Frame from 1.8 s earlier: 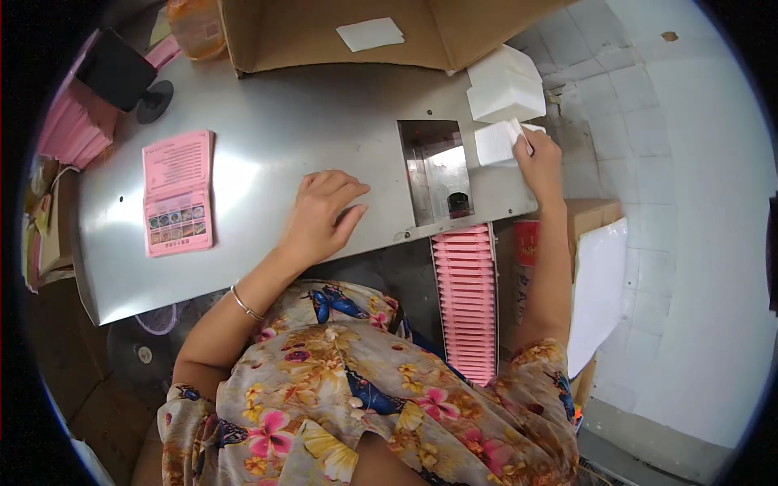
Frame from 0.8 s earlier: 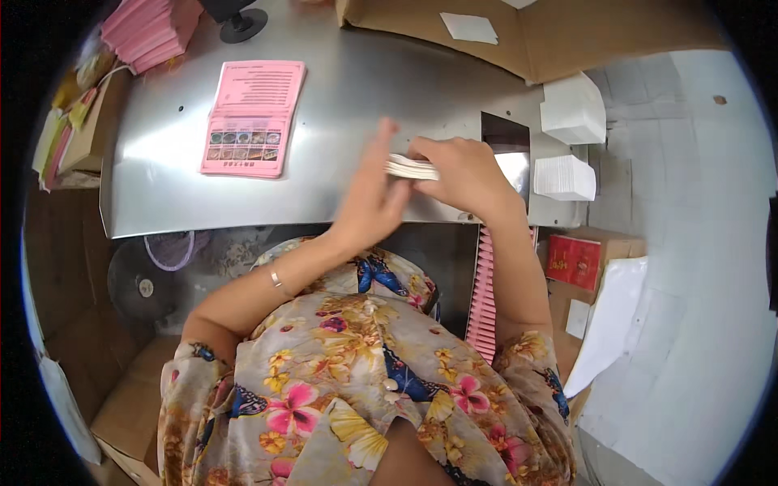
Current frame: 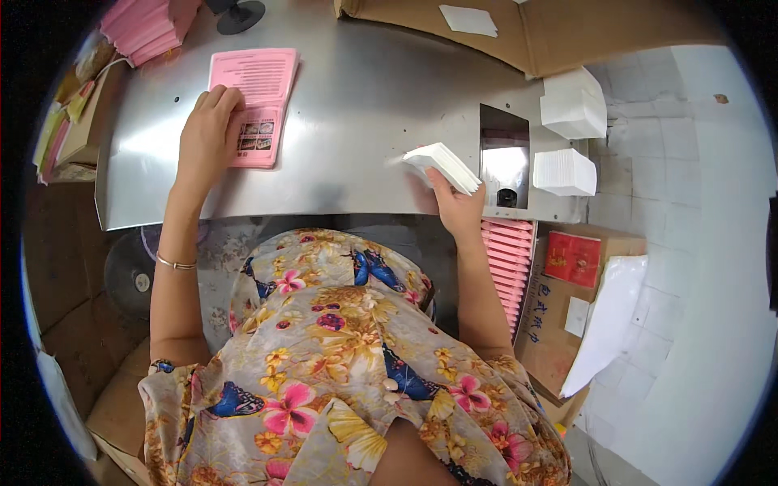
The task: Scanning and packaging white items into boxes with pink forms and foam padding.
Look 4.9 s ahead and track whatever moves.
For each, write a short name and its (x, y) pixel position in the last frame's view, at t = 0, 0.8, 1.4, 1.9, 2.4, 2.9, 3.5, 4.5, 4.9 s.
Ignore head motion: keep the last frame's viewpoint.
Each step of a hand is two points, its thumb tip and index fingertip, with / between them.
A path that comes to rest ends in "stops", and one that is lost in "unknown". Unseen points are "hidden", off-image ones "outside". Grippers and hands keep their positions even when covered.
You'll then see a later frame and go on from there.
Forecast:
pink printed wrapper: (253, 107) (415, 151) (405, 136) (400, 165) (408, 159) (429, 118) (504, 183) hidden hidden
pink printed wrapper: hidden (248, 110) (248, 110) (248, 110) (248, 110) (248, 110) (314, 102) (405, 159) (433, 164)
bunch of white tissues: (444, 168) (390, 206) (418, 131) hidden hidden hidden hidden hidden hidden
bunch of white tissues: hidden hidden hidden hidden hidden hidden hidden (563, 164) (507, 189)
left hand: (241, 110)/(240, 96) (382, 188)/(400, 153) (403, 176)/(409, 132) (403, 177)/(407, 158) (392, 179)/(398, 144) (432, 184)/(463, 133) (302, 126)/(304, 113) (369, 174)/(387, 146) (403, 182)/(411, 143)
right hand: (427, 170)/(427, 160) (418, 196)/(395, 178) (431, 183)/(414, 155) (565, 170)/(572, 160) (554, 177)/(562, 157) (421, 138)/(414, 115) (532, 179)/(531, 162) (560, 167)/(565, 157) (511, 191)/(513, 169)

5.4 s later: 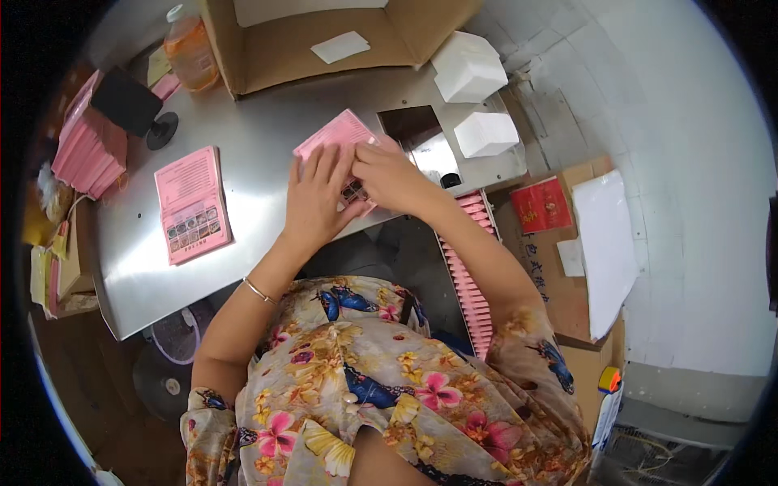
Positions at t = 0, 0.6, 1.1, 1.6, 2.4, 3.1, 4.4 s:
pink printed wrapper: (344, 160) (349, 197) (373, 175) (400, 156) hidden hidden hidden
pink printed wrapper: (192, 204) (192, 204) (192, 204) (192, 204) (329, 196) (354, 151) (372, 189)
bunch of white tissues: hidden (480, 133) (386, 212) hidden hidden hidden hidden
left hand: (360, 199)/(351, 148) (350, 205)/(346, 192) (364, 206)/(362, 168) (273, 198)/(268, 156) (325, 218)/(329, 206) (365, 202)/(375, 153) (350, 212)/(349, 176)
right hand: (364, 174)/(349, 163) (479, 138)/(481, 127) (401, 202)/(382, 183) (406, 160)/(398, 151) (464, 146)/(464, 133) (350, 173)/(337, 157) (442, 169)/(435, 142)

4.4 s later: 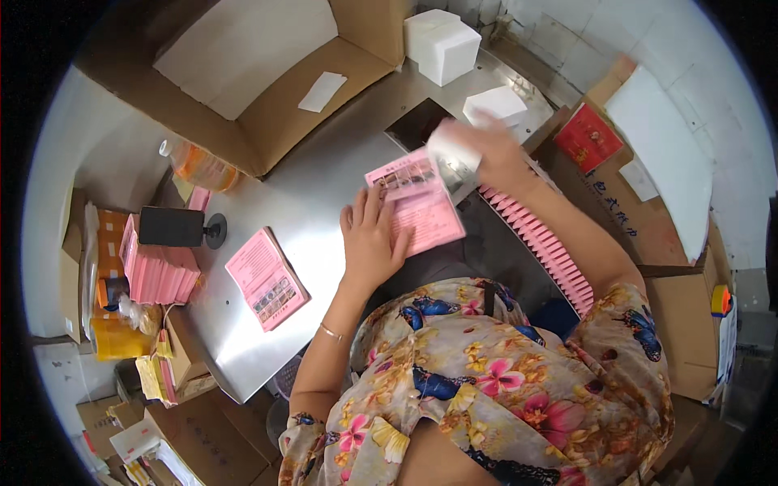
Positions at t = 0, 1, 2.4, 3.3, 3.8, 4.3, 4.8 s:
pink printed wrapper: (415, 202) (407, 167) hidden hidden hidden hidden hidden
pink printed wrapper: (266, 278) (266, 278) (398, 188) (407, 205) (407, 199) (402, 182) (413, 166)
bunch of white tissues: hidden hidden hidden (486, 121) (464, 135) (419, 226) hidden
left hand: (407, 229)/(391, 198) (392, 224)/(362, 186) (401, 225)/(389, 190) (401, 205)/(396, 195) (404, 223)/(391, 193) (407, 224)/(391, 188) (390, 243)/(373, 207)
right hand: (470, 154)/(448, 133) (410, 168)/(402, 162) (433, 209)/(408, 205) (486, 128)/(486, 119) (488, 139)/(460, 117) (436, 204)/(406, 198) (416, 170)/(409, 162)

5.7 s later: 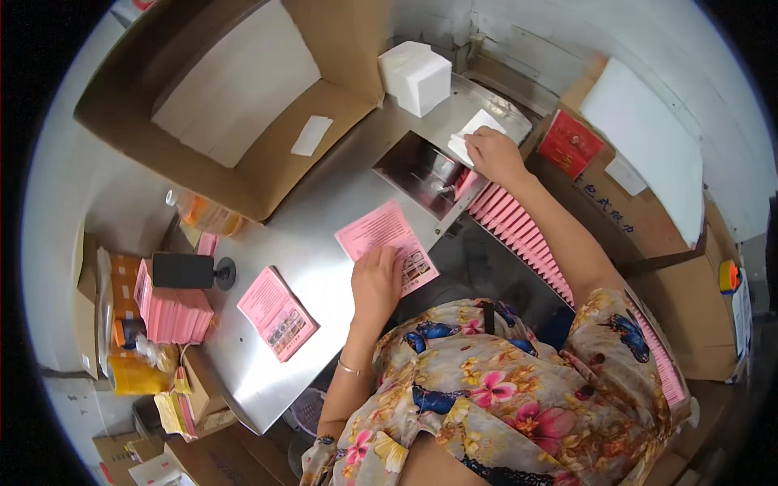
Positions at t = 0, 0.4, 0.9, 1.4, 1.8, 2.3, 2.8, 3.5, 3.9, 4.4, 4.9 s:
pink printed wrapper: (388, 249) (390, 247) (390, 245) (396, 238) (369, 204) (386, 211) (364, 204) (379, 240) (376, 234) stops
bunch of white tissues: (463, 143) (471, 132) (469, 139) (448, 164) (434, 175) (415, 190) hidden hidden hidden hidden hidden
bunch of white tissues: hidden hidden hidden (482, 132) (482, 132) (482, 132) (482, 132) (479, 174) (412, 227) (390, 248) (388, 249)
left hand: (393, 263)/(391, 257) (379, 269)/(374, 246) (382, 269)/(374, 246) (396, 267)/(380, 238) (403, 237)/(371, 198) (398, 243)/(378, 216) (396, 229)/(362, 191) (380, 247)/(374, 236) (400, 249)/(392, 226) (396, 257)/(397, 242) (397, 255)/(395, 243)
right hand: (469, 149)/(466, 140) (466, 147)/(468, 123) (475, 140)/(470, 133) (459, 172)/(443, 153) (393, 218)/(371, 212) (430, 199)/(406, 180) (377, 218)/(364, 211) (504, 183)/(472, 160) (441, 229)/(406, 208) (420, 251)/(385, 228) (415, 245)/(387, 220)

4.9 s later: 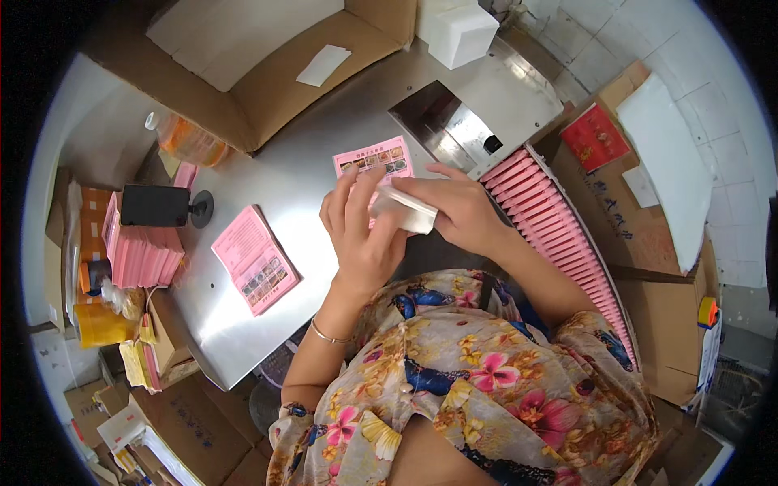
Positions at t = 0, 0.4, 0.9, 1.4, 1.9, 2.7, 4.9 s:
bunch of white tissues: (405, 210) (445, 179) (397, 148) (376, 163) (404, 194) (393, 237) hidden
single white tissue: hidden (452, 126) (448, 17) stops
tall stack of white tissues: (462, 38) (462, 38) (462, 38) (464, 50) (497, 81) stops
left hand: (403, 216)/(405, 202) (410, 208)/(421, 199) (379, 196)/(378, 180) (387, 188)/(367, 169) (411, 214)/(397, 189) (393, 229)/(381, 194) (378, 213)/(316, 194)
right hand: (423, 208)/(399, 175) (460, 126)/(464, 128) (482, 31)/(461, 13) (490, 58)/(465, 31) (466, 187)/(450, 99) (418, 209)/(395, 200) (400, 194)/(392, 179)

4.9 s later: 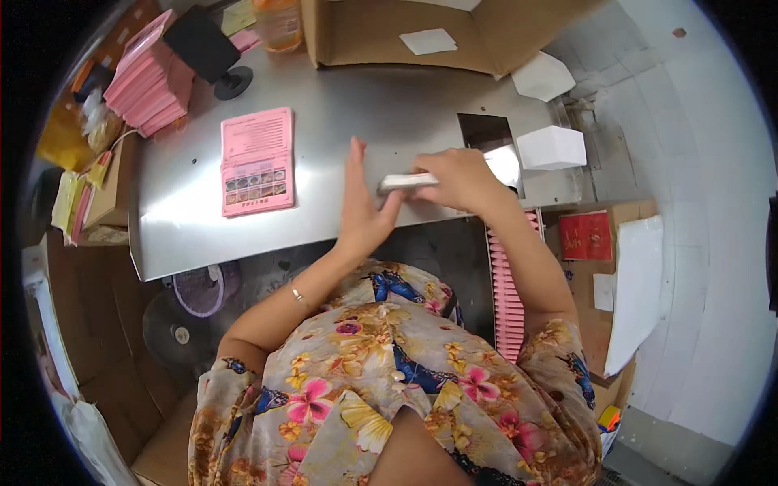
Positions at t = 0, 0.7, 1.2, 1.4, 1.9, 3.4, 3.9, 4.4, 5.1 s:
pink printed wrapper: (258, 162) (258, 162) (392, 171) (406, 201) (417, 182) (425, 174) (439, 167) (494, 179) hidden
pink printed wrapper: hidden hidden (254, 164) (254, 164) (254, 164) (254, 164) (254, 164) (327, 148) (393, 182)
bunch of white tissues: (408, 182) (448, 183) (480, 175) (501, 172) (426, 198) hidden hidden hidden hidden
left hand: (397, 190)/(356, 139) (246, 166)/(244, 138) (364, 195)/(370, 185) (389, 218)/(394, 202) (406, 216)/(414, 171) (415, 206)/(418, 169) (387, 196)/(397, 149) (324, 170)/(325, 163) (372, 202)/(380, 185)
right hand: (425, 186)/(424, 169) (440, 186)/(439, 174) (472, 176)/(471, 167) (484, 174)/(487, 162) (438, 200)/(415, 181) (445, 209)/(426, 192) (439, 163)/(434, 149) (529, 164)/(530, 148) (543, 148)/(548, 136)

